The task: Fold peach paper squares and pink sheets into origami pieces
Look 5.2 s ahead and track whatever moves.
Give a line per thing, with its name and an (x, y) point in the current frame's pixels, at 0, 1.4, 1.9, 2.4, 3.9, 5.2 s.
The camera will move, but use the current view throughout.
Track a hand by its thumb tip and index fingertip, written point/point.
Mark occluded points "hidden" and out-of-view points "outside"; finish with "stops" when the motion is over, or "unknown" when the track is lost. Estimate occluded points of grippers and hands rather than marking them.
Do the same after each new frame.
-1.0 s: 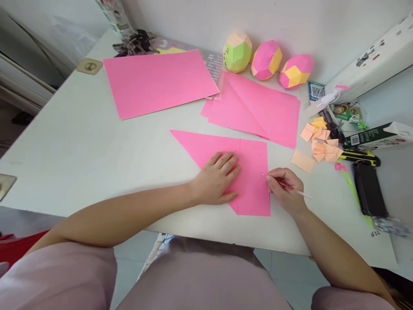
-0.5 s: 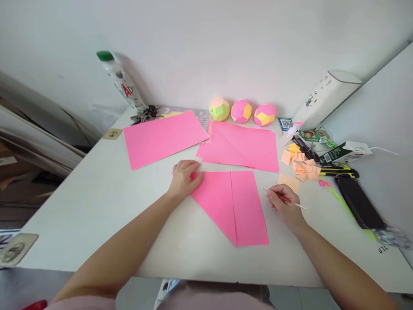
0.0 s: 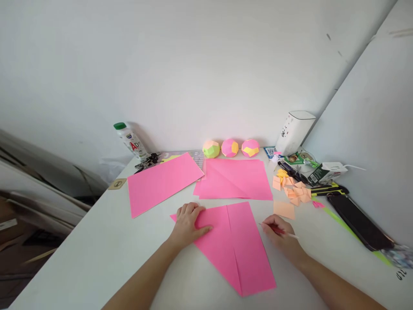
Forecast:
folded pink paper sheet with pointed corner: (229, 241) (229, 237) (230, 240) (220, 253) (217, 256) (208, 245)
flat peach paper square: (284, 209) hidden (280, 211) (279, 210) (236, 225) (239, 231)
thin red pen refill: (279, 230) (288, 221) (287, 221) (284, 219) hidden (257, 241)
left hand: (211, 225)/(205, 210) (213, 229)/(218, 215) (217, 252)/(225, 223) (210, 262)/(220, 231) (241, 251)/(232, 224) (237, 246)/(238, 233)
right hand: (263, 224)/(267, 231) (280, 215)/(272, 212) (288, 222)/(277, 218) (286, 218)/(276, 214) (245, 247)/(236, 235) (254, 241)/(243, 235)

